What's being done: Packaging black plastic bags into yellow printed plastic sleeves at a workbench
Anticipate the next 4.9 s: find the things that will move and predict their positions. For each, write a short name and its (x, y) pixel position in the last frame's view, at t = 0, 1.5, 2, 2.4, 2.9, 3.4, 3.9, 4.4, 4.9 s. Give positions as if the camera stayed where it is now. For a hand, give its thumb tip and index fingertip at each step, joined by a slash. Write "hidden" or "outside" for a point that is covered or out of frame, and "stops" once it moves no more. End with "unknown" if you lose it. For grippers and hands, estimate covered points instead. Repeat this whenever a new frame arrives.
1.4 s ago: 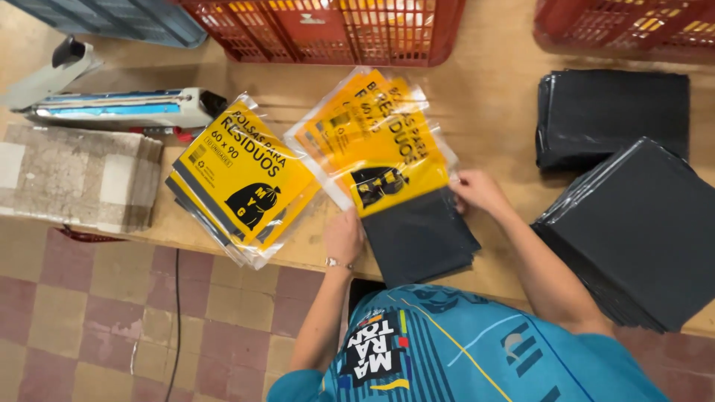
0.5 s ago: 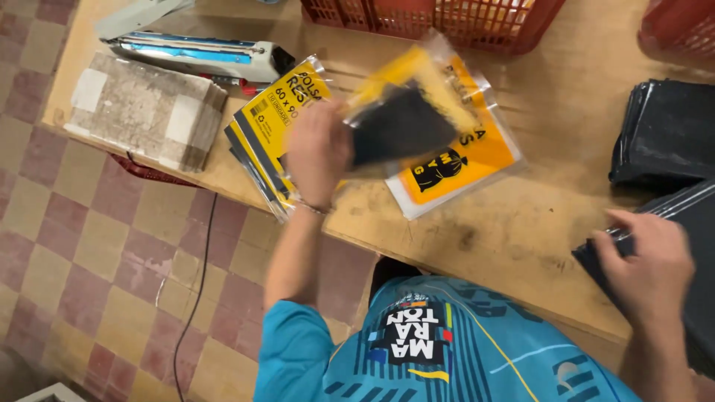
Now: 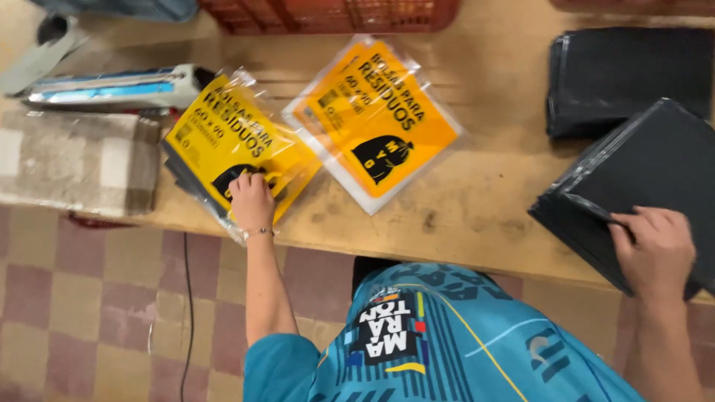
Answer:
yellow printed plastic sleeve: (374, 121) (374, 118) (378, 114) (375, 117) (372, 115) (369, 112) (428, 185) (406, 148) (229, 151)
folded black plastic bags: (637, 184) (480, 208) (473, 198) (486, 205) (443, 203) (427, 203) (443, 256) hidden hidden
folded black plastic bags: hidden (651, 203) (651, 203) (651, 203) (651, 203) (651, 203) (651, 203) (651, 203) (631, 201)
left hand: (262, 184)/(258, 183) (398, 163)/(399, 166) (403, 159)/(404, 159) (398, 161)/(397, 158) (404, 153)/(398, 154) (383, 176)/(382, 168) (393, 260)/(393, 252) (338, 176)/(349, 158) (245, 189)/(247, 186)
right hand: (616, 222)/(616, 218) (512, 194)/(513, 197) (513, 198)/(510, 190) (531, 202)/(528, 194) (472, 194)/(471, 179) (443, 127)/(452, 128) (486, 247)/(496, 254) (481, 211)/(466, 208) (605, 240)/(617, 216)

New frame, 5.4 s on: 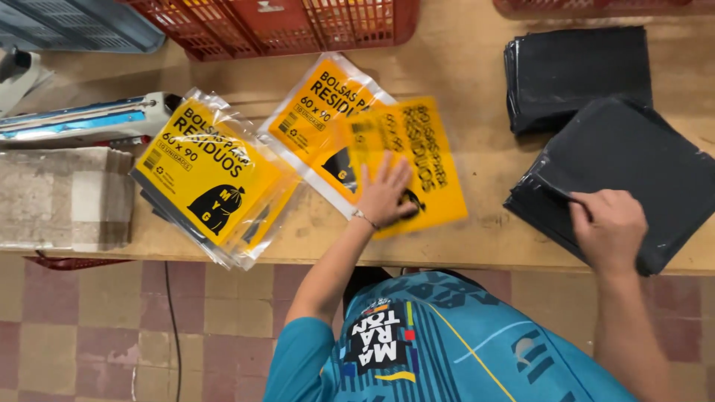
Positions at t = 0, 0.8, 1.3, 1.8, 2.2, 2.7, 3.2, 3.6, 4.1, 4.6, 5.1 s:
yellow printed plastic sleeve: (404, 168) (362, 132) (358, 135) (356, 132) (354, 130) (352, 125) (355, 127) (363, 126) (358, 139) (368, 187) (203, 145)
folded black plastic bags: (620, 179) (454, 218) (454, 227) (466, 194) (459, 201) (426, 209) (403, 217) (399, 219) (401, 215) (387, 223) (215, 176)
left hand: (418, 206)/(412, 167) (396, 189)/(384, 175) (385, 168)/(378, 168) (381, 165)/(382, 168) (375, 161)/(373, 163) (372, 169)/(375, 153) (379, 162)/(377, 160) (391, 157)/(390, 156) (331, 207)/(327, 207) (331, 242)/(327, 234) (125, 196)/(137, 180)
right hand: (578, 199)/(573, 197) (457, 208)/(477, 168) (470, 225)/(479, 217) (493, 192)/(495, 194) (481, 197)/(484, 199) (442, 205)/(444, 206) (413, 190)/(409, 184) (410, 181)/(415, 171) (420, 158)/(423, 161) (422, 177)/(423, 184) (398, 184)/(389, 163)

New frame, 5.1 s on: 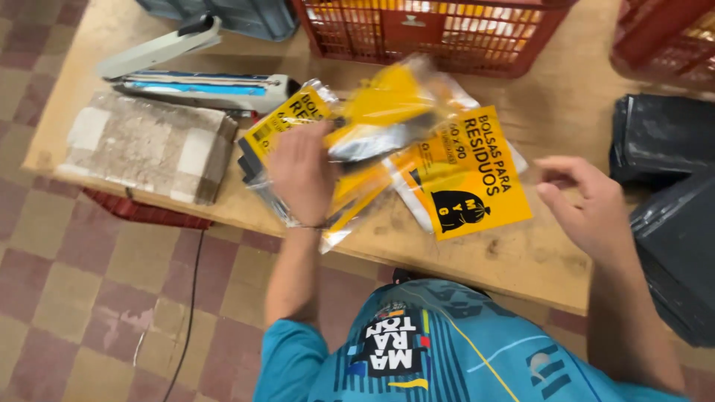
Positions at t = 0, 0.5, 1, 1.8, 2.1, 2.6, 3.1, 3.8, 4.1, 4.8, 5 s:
yellow printed plastic sleeve: (380, 109) (295, 144) stops
yellow printed plastic sleeve: (471, 173) (471, 173) (493, 134) (484, 132) (481, 130) (475, 133) (485, 133) stops
folded black plastic bags: (681, 251) outside outside (496, 248) (498, 251) (512, 251) (518, 237) (514, 234) (518, 238) (504, 230) (499, 226)
left hand: (308, 136)/(328, 123) (359, 189)/(351, 178) (476, 192)/(463, 159) (466, 188)/(458, 182) (464, 181)/(460, 180) (465, 179)/(461, 184) (479, 183)/(474, 182) (473, 169)/(469, 174) (478, 182)/(472, 179) (476, 180)/(476, 167) (475, 176)/(476, 164)
right hand: (543, 186)/(539, 165) (670, 274)/(671, 257) (702, 266)/(690, 249) (544, 238)/(570, 211) (549, 243)/(567, 228) (570, 244)/(575, 251) (574, 236)/(574, 229) (575, 237)/(575, 233) (582, 239)/(584, 236) (565, 231)/(567, 228) (554, 226)/(554, 226)

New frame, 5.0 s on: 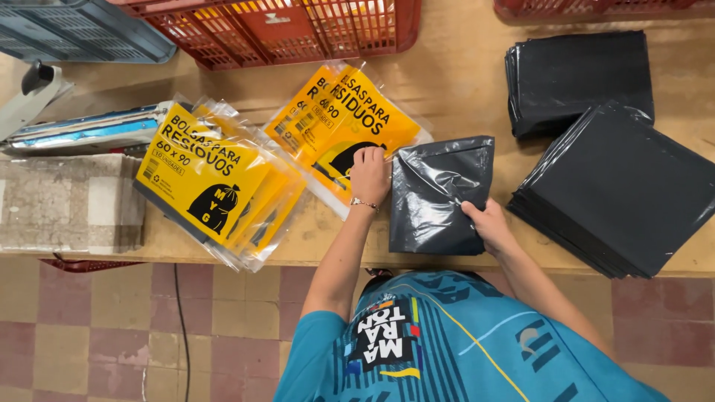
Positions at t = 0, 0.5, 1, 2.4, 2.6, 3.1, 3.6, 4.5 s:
yellow printed plastic sleeve: (357, 132) (351, 129) (339, 131) (382, 204) (354, 204) (144, 192) (213, 173) (242, 180)
folded black plastic bags: (440, 197) (405, 213) (397, 217) hidden hidden hidden hidden hidden
stack of filled yellow sleeves: (219, 185) (219, 185) (219, 185) (219, 185) (219, 185) (219, 185) (214, 191) (235, 189)
left hand: (384, 166)/(381, 154) (386, 167)/(382, 168) (382, 146)/(380, 141) (377, 271)/(343, 229) (334, 259)/(324, 226) (165, 247)/(123, 224) (160, 147)/(152, 152) (187, 222)/(185, 236)
right hand: (459, 201)/(462, 200) (412, 207)/(409, 196) (400, 196)/(403, 189) (410, 222)/(412, 229) (320, 261)/(333, 269) (181, 167)/(193, 173) (261, 198)/(268, 212) (209, 143)/(238, 121)

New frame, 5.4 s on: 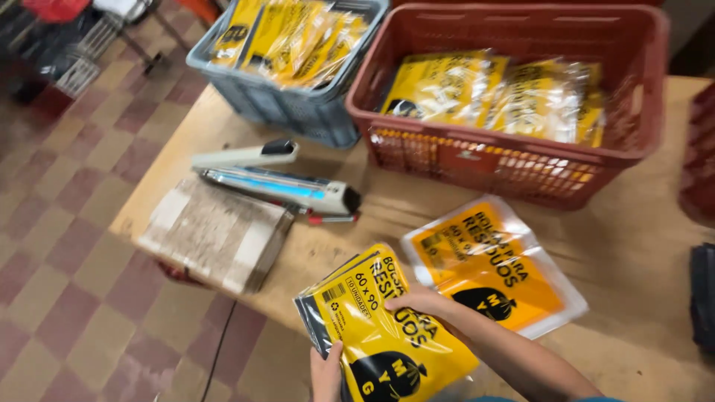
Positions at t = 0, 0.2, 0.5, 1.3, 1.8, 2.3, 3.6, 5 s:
yellow printed plastic sleeve: (391, 329) (443, 253) (548, 108) (578, 104) hidden hidden hidden hidden
stack of filled yellow sleeves: (385, 329) (437, 256) (541, 111) (564, 105) hidden hidden hidden hidden
yellow printed plastic sleeve: (489, 271) (489, 271) (489, 271) (492, 272) (488, 275) (501, 286) (486, 271) (478, 268)
folded black plastic bags: hidden hidden hidden outside outside outside outside (565, 401)
left hand: (338, 342)/(333, 343) (380, 246)/(374, 223) (477, 81)/(469, 75) (474, 340)/(478, 326) (500, 368)/(511, 336) outside (509, 314)/(503, 318) (520, 311)/(515, 309)
right hand: (384, 308)/(381, 304) (467, 231)/(456, 216) (592, 86)/(583, 87) outside outside outside outside (555, 376)/(548, 354)

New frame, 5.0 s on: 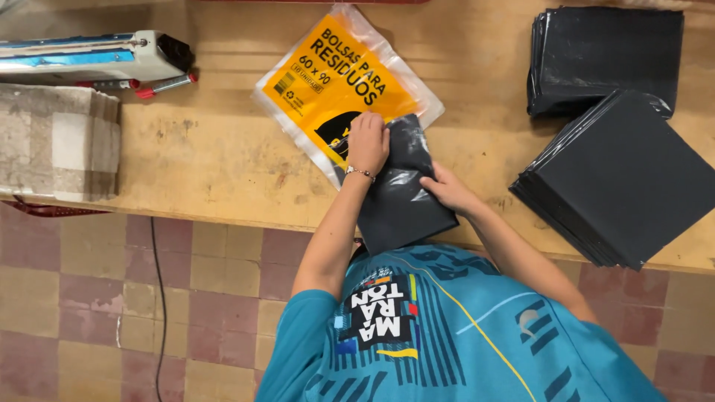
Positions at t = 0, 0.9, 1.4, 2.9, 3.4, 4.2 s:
yellow printed plastic sleeve: (341, 95) (389, 160) (384, 109) (226, 159) stops
folded black plastic bags: (400, 188) (411, 226) hidden hidden hidden hidden
yellow printed plastic sleeve: hidden hidden (405, 175) (351, 102) (331, 97) (335, 98)
folded black plastic bags: (617, 176) (617, 176) (617, 176) (496, 183) (438, 199) (470, 162)
left hand: (388, 129)/(382, 128) (363, 245)/(364, 237) (335, 149)/(338, 123) (388, 167)/(378, 149) (377, 138)/(367, 136) (379, 130)/(363, 126)
right hand: (419, 176)/(413, 160) (455, 211)/(461, 217) (443, 148)/(433, 147) (446, 214)/(441, 206) (453, 192)/(476, 166) (506, 165)/(506, 163)

